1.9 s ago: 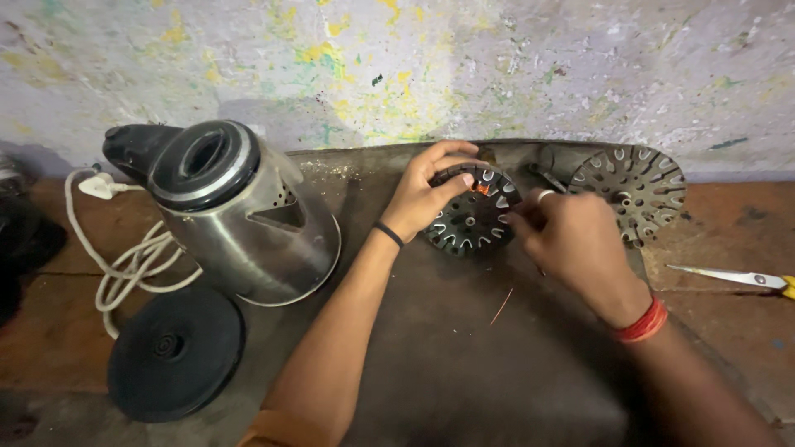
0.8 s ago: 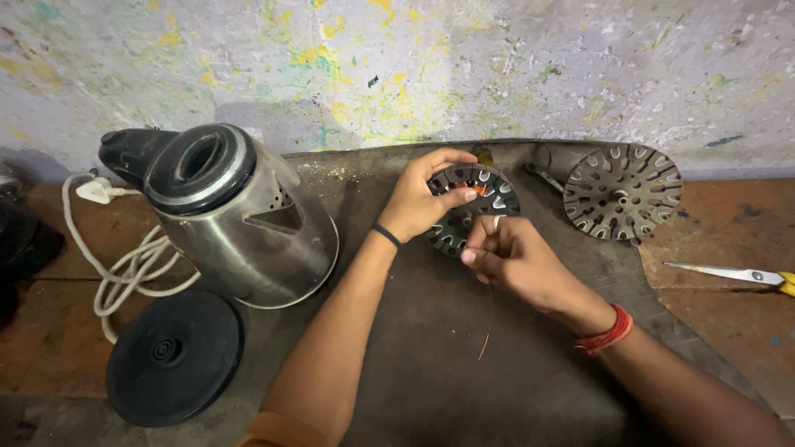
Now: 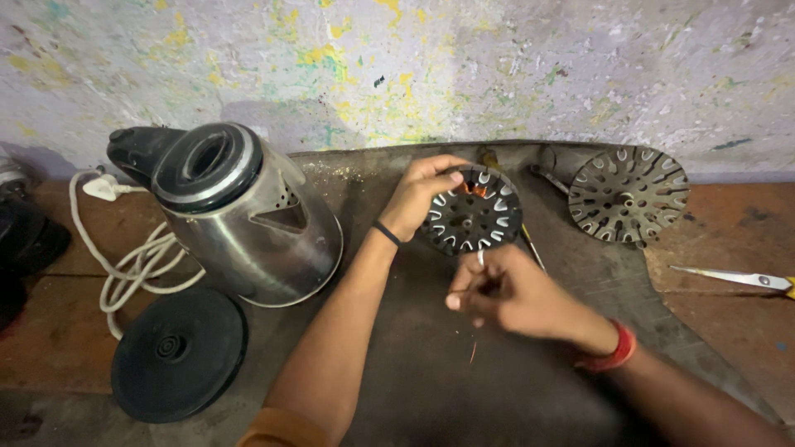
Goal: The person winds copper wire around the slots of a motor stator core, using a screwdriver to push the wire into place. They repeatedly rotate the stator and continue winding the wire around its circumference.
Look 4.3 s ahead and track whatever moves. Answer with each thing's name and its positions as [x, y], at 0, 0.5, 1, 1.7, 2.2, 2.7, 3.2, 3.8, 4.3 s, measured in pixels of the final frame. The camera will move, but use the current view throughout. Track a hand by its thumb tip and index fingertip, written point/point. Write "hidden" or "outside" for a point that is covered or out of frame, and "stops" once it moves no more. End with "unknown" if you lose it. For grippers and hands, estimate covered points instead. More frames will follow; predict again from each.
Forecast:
black slotted stator core with copper winding: [471, 212] [464, 212] [468, 213] [468, 214] [470, 214] [471, 213] [467, 215] [478, 216] [484, 221]
thin copper wire: [476, 333] [494, 334] [492, 343] [460, 293] [461, 273] [454, 273] [496, 237] [490, 248] [486, 263]
left hand: [461, 178]/[475, 171] [451, 165]/[457, 173] [469, 171]/[475, 175] [469, 176]/[478, 178] [465, 172]/[475, 168] [457, 193]/[489, 198] [468, 175]/[478, 177] [492, 200]/[503, 158] [503, 215]/[516, 180]
right hand: [452, 303]/[459, 305] [490, 301]/[469, 302] [480, 309]/[472, 315] [468, 359]/[458, 364] [455, 376]/[475, 376] [456, 314]/[459, 313] [517, 192]/[510, 188] [512, 185]/[515, 179] [528, 181]/[525, 179]

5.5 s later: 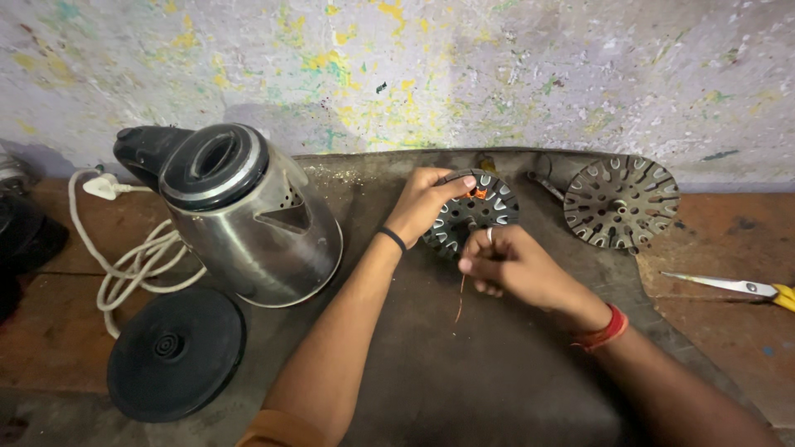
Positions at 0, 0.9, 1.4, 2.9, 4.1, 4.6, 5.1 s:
black slotted stator core with copper winding: [472, 215] [476, 216] [472, 217] [473, 217] [462, 225] [444, 230] [436, 234]
thin copper wire: [462, 286] [458, 298] [443, 295] [452, 320] [380, 370] stops
yellow-handled screwdriver: [512, 217] [512, 217] [512, 217] [512, 217] [575, 120] [590, 160] [591, 224]
left hand: [470, 181]/[472, 192] [484, 196]/[482, 169] [483, 195]/[480, 169] [479, 191]/[481, 170] [445, 159]/[433, 190] [437, 173]/[438, 192] [448, 178]/[447, 202]
right hand: [460, 263]/[469, 274] [456, 280]/[467, 278] [430, 405]/[442, 394] [420, 446]/[438, 430] [550, 183]/[552, 178] [539, 184]/[544, 172] [502, 222]/[510, 213]

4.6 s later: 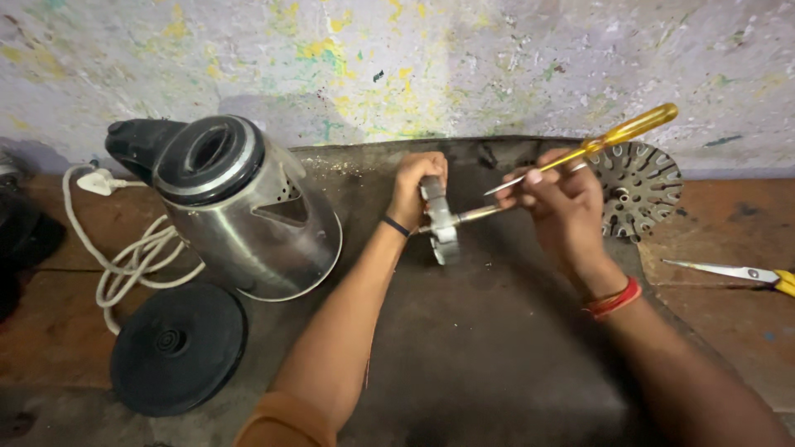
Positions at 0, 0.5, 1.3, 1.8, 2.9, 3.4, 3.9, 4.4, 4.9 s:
black slotted stator core with copper winding: [441, 222] [432, 227] [441, 235] [441, 233] [468, 213] [477, 212] [476, 216] [479, 214] [469, 218]
thin copper wire: [369, 366] [369, 366] [369, 366] [369, 366] [369, 366] [451, 273] [452, 291] [463, 295] [476, 222]
yellow-handled screwdriver: [586, 148] [589, 213] [587, 213] [573, 272] [510, 200] [514, 211] stops
left hand: [432, 165]/[434, 184] [444, 170]/[443, 194] [460, 180]/[449, 196] [460, 178]/[451, 195] [439, 152]/[436, 171] [493, 200]/[491, 174] [492, 198]/[490, 171] [479, 198]/[498, 193] [465, 197]/[472, 204]
right hand: [535, 174]/[540, 161] [499, 213]/[507, 204] [493, 221]/[481, 221] [480, 235]/[477, 234] [531, 190]/[544, 184] [466, 263]/[474, 255] [456, 380]/[417, 372] [463, 284]/[464, 272] [488, 219]/[484, 200]

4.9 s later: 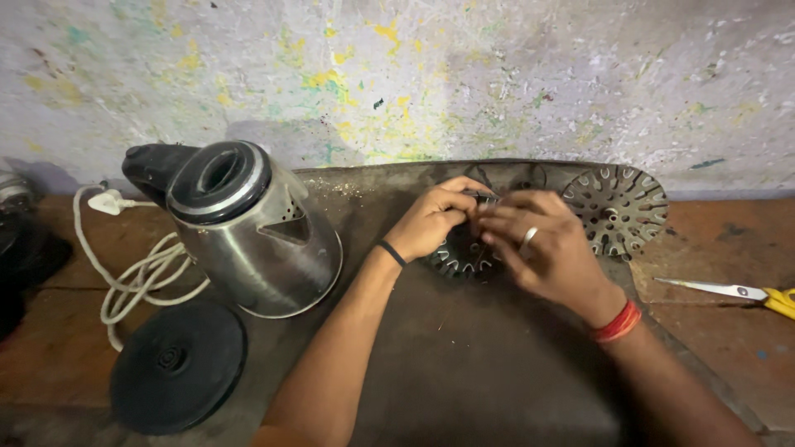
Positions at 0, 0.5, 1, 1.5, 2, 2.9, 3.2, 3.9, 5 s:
thin copper wire: [477, 242] hidden hidden hidden hidden [514, 224] [503, 265] [464, 291] [482, 313]
left hand: [466, 217]/[472, 224] [485, 230]/[484, 218] [485, 231]/[485, 221] [482, 232]/[482, 220] [485, 230]/[485, 217] [499, 230]/[508, 198] [502, 225]/[515, 191] [478, 213]/[482, 199] [484, 213]/[489, 191]
right hand: [488, 239]/[484, 221] [477, 269]/[471, 245] [494, 432]/[427, 375] [611, 381]/[548, 369] [540, 279]/[578, 279] [535, 197]/[531, 190] [527, 204]/[523, 194] [504, 215]/[517, 235] [482, 305]/[468, 306]

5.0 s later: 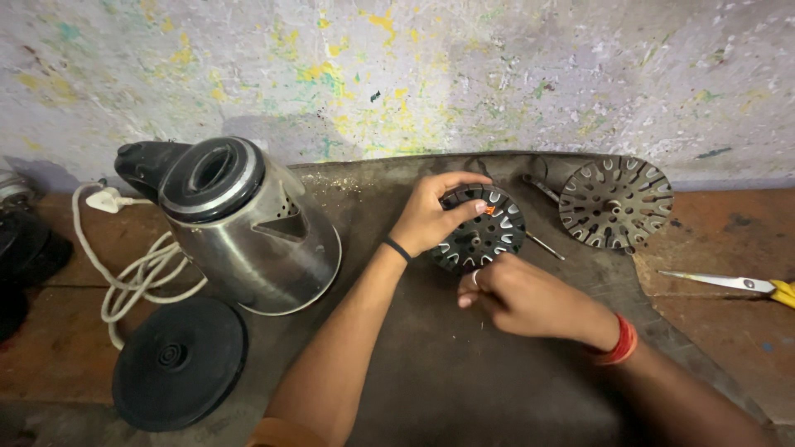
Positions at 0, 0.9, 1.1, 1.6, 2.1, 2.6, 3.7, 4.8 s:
thin copper wire: [479, 310] hidden hidden hidden hidden [498, 382] [468, 303] [456, 332]
left hand: [482, 208]/[488, 184] [485, 212]/[482, 187] [477, 211]/[473, 186] [481, 211]/[474, 189] [463, 185]/[475, 190] [461, 210]/[485, 217] [484, 213]/[501, 173] [486, 212]/[481, 187]
right hand: [480, 301]/[466, 302] [566, 252]/[548, 273] [571, 202]/[542, 235] [467, 263]/[467, 277] [451, 401]/[448, 399] [471, 273]/[469, 268] [522, 187]/[518, 180] [493, 210]/[500, 185]

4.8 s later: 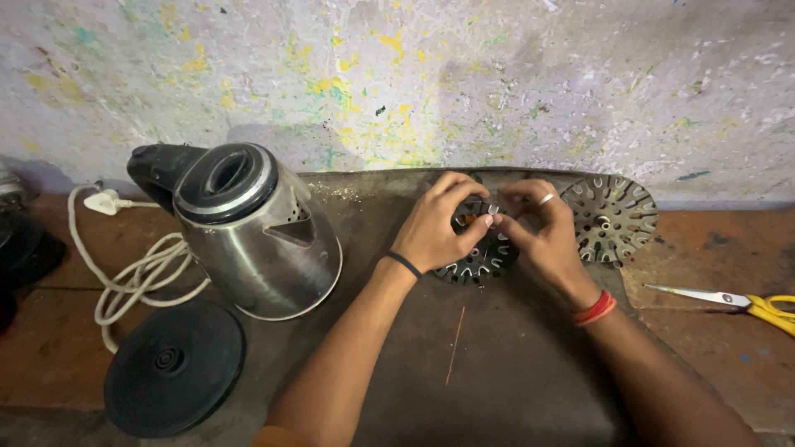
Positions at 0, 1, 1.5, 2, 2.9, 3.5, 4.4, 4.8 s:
black slotted stator core with copper winding: [475, 243] [473, 241] [473, 240] [475, 236] [478, 236] [467, 252] [465, 238] [423, 244]
thin copper wire: [457, 338] [474, 352] [489, 345] [475, 326] [477, 274] [468, 360] [468, 360] hidden
yellow-handled screwdriver: [520, 235] [520, 235] [520, 235] [520, 235] [520, 235] [520, 235] [520, 235] [523, 208]
left hand: [488, 219]/[483, 196] [483, 216]/[483, 194] [482, 221]/[479, 205] [482, 217]/[486, 189] [489, 218]/[491, 194] [467, 208]/[469, 213] [434, 186]/[444, 191] [425, 189]/[437, 204]
right hand: [494, 218]/[501, 194] [496, 233]/[493, 201] [510, 254]/[523, 241] [488, 291]/[476, 287] [457, 339]/[452, 331] [553, 240]/[549, 261] [527, 249]/[533, 245] [535, 244]/[536, 241]

